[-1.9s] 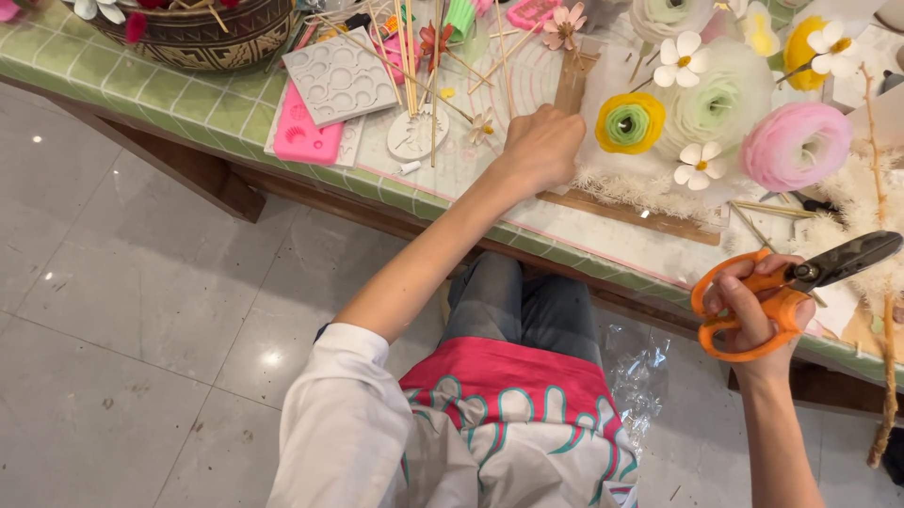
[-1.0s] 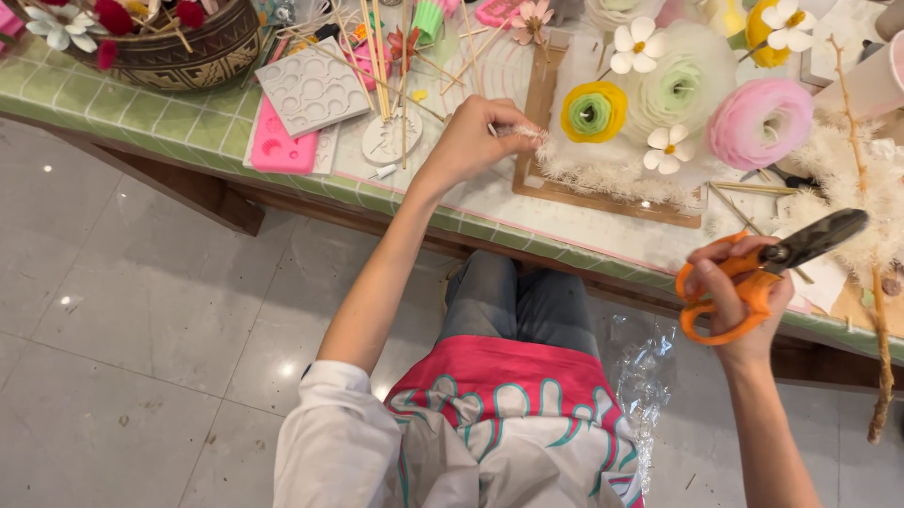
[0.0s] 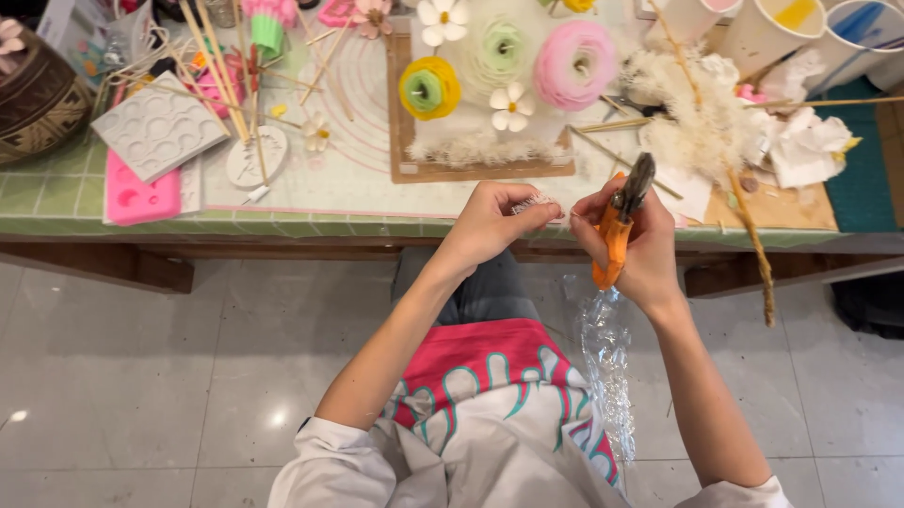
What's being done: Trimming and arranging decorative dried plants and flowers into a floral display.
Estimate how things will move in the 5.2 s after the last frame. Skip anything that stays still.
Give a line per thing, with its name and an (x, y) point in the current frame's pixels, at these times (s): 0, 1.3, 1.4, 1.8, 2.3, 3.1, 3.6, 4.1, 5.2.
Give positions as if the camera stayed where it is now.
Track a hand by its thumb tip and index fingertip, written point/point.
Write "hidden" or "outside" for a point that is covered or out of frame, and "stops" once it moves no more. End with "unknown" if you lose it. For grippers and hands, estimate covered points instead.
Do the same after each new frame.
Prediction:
orange-handled scissors: (619, 220) (686, 206) (681, 207) (710, 196) (695, 191) (634, 195) (628, 197) (626, 198) (610, 198)
small white dried sprig: (538, 206) (577, 199) (592, 204) (597, 202) (552, 195) hidden hidden hidden (410, 123)
left hand: (553, 210)/(557, 216) (591, 210)/(598, 191) (602, 214)/(605, 186) (615, 214)/(616, 192) (568, 204)/(572, 203) (414, 135)/(412, 126) (422, 137)/(418, 129) (417, 139)/(419, 132) (410, 135)/(412, 114)
right hand: (576, 222)/(601, 200) (632, 211)/(656, 193) (625, 214)/(648, 194) (652, 200)/(680, 187) (658, 196)/(685, 179) (601, 201)/(622, 189) (596, 204)/(618, 191) (597, 206)/(618, 187) (589, 207)/(606, 182)

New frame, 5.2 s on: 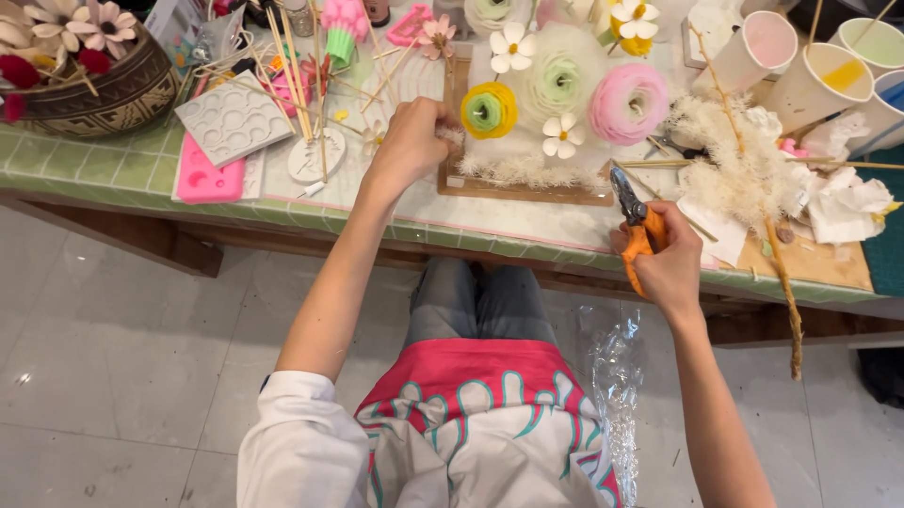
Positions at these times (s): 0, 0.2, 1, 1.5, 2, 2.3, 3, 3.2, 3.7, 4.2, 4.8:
orange-handled scissors: (638, 229) (637, 228) (638, 227) (637, 225) (636, 228) (637, 230) (634, 228) (634, 227) (694, 236) (769, 252) (762, 265)
small white dried sprig: (452, 134) (455, 139) (464, 155) (469, 165) (481, 167) (477, 169) hidden hidden hidden hidden hidden
left hand: (451, 145)/(455, 126) (442, 140)/(453, 133) (450, 159)/(455, 150) (475, 170)/(474, 154) (472, 167)/(472, 161) (453, 173)/(474, 158) (479, 160)/(477, 154) (481, 157)/(476, 151) (462, 160)/(465, 150) (475, 186)/(487, 171) (469, 183)/(484, 169)
right hand: (616, 235)/(636, 212) (625, 238)/(636, 211) (620, 235)/(636, 211) (616, 232)/(636, 209) (621, 236)/(639, 209) (618, 236)/(640, 210) (612, 233)/(635, 212) (612, 232)/(635, 212) (656, 237)/(681, 221) (716, 251)/(749, 237) (711, 264)/(744, 250)

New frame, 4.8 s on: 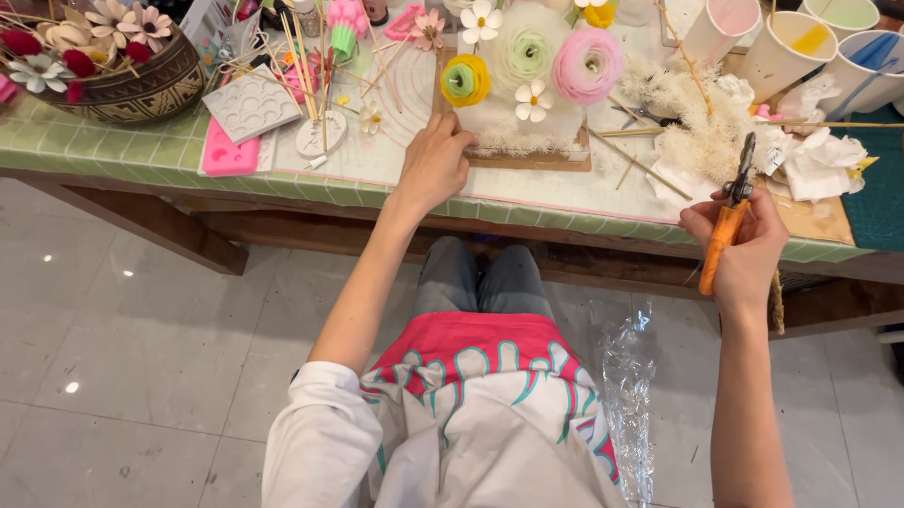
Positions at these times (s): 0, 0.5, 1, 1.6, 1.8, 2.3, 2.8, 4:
orange-handled scissors: (732, 210) (695, 212) (690, 213) (690, 213) (690, 213) (687, 214) (689, 185) (671, 171)
left hand: (458, 155)/(471, 142) (483, 161)/(492, 146) (500, 165)/(520, 146) (521, 170)/(535, 147) (531, 171)/(538, 145) (532, 160)/(533, 157) (538, 164)/(536, 151) (529, 164)/(543, 143)
right hand: (685, 214)/(714, 198) (654, 215)/(678, 198) (649, 218)/(673, 200) (647, 220)/(671, 203) (647, 220)/(670, 203) (645, 220)/(670, 204) (653, 202)/(700, 175) (568, 159)/(568, 149)

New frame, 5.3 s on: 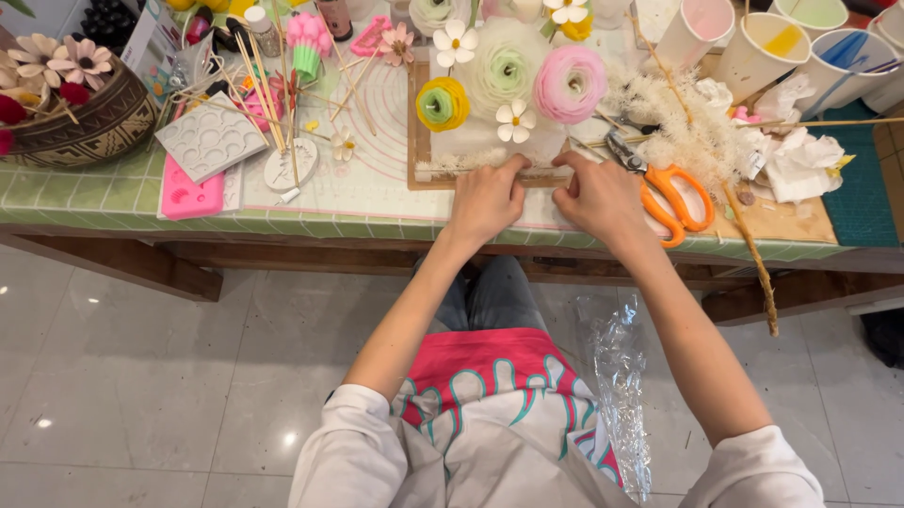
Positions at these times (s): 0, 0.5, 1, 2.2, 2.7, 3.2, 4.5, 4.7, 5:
orange-handled scissors: (653, 182) (653, 182) (653, 182) (653, 182) (653, 182) (642, 187) (789, 191) (811, 181) (769, 187)
fluffy cream dried plant branch: (701, 143) (701, 143) (701, 143) (701, 143) (701, 143) (701, 143) (737, 119) (751, 99) (709, 119)
left hand: (515, 182)/(526, 164) (476, 181)/(487, 171) (488, 157)/(482, 156) (466, 161)/(464, 160) (451, 175)/(449, 172) (487, 168)/(476, 172) (671, 166)/(665, 166) (707, 149)/(705, 147) (710, 127)/(709, 110)
right hand: (563, 191)/(558, 164) (562, 187)/(554, 163) (515, 202)/(498, 169) (488, 160)/(494, 156) (645, 194)/(647, 179) (645, 217)/(669, 171) (764, 212)/(794, 178) (779, 207)/(808, 173) (743, 214)/(773, 176)

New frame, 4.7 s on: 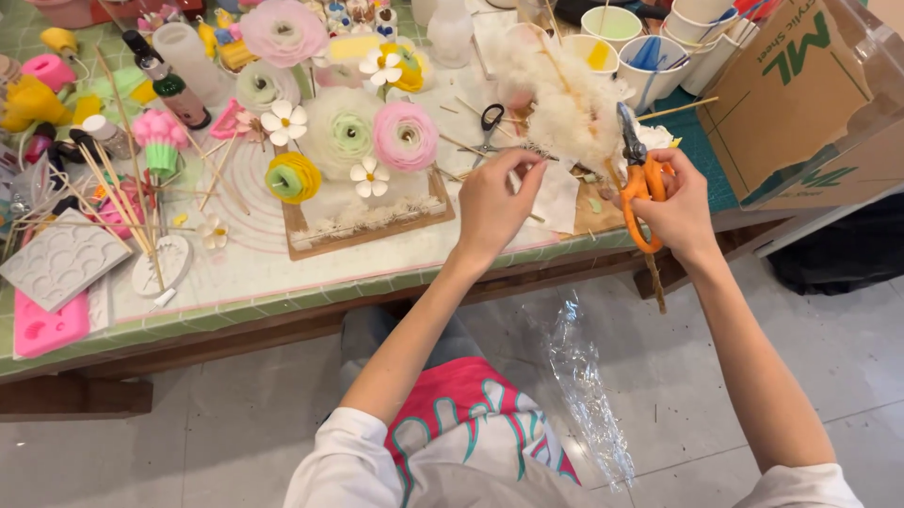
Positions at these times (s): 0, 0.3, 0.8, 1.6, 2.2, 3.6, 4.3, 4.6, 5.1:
orange-handled scissors: (640, 175) (611, 185) (616, 196) (615, 221) (570, 207) (533, 226) (514, 216) (506, 201) (497, 207)
fluffy cream dried plant branch: (579, 110) (550, 134) (545, 163) (547, 161) (520, 160) (512, 155) stops
small white dried sprig: hidden hidden hidden hidden hidden (471, 212) (418, 245) (273, 216) (293, 214)
left hand: (542, 167)/(542, 164) (548, 142)/(543, 127) (553, 139)/(551, 136) (573, 128)/(569, 135) (480, 204)/(490, 201) (464, 211)/(464, 216) (416, 251)/(416, 251) (260, 221)/(258, 222) (284, 213)/(283, 215)
right hand: (629, 199)/(643, 164) (605, 210)/(618, 172) (613, 218)/(628, 176) (601, 239)/(627, 203) (534, 217)/(554, 192) (544, 238)/(530, 205) (530, 227)/(525, 197) (518, 219)/(523, 183) (517, 222)/(512, 190)

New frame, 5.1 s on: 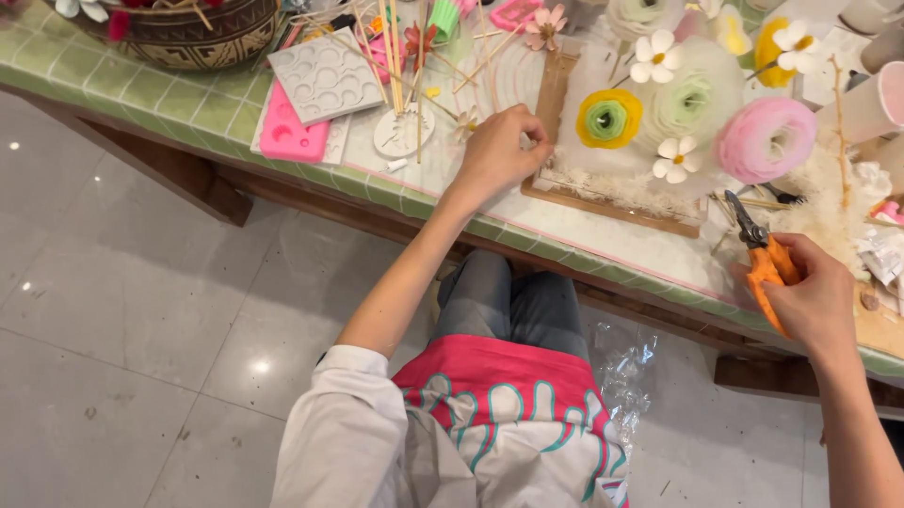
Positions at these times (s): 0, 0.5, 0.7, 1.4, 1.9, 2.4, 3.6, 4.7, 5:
orange-handled scissors: (761, 257) (756, 260) (754, 260) (754, 258) (775, 258) (805, 266) (789, 271) (838, 298) (852, 304)
left hand: (547, 148)/(540, 148) (547, 159)/(542, 155) (549, 159)/(546, 157) (552, 168)/(550, 154) (543, 141)/(545, 133) (548, 129)/(552, 116) (539, 162)/(542, 159) (570, 138)/(570, 125) (562, 141)/(567, 122)
right hand: (760, 279)/(775, 244) (745, 280)/(768, 249) (749, 283)/(768, 248) (742, 277)/(766, 243) (761, 277)/(779, 250) (774, 282)/(803, 255) (766, 287)/(792, 260) (801, 310)/(840, 285) (815, 312)/(854, 287)

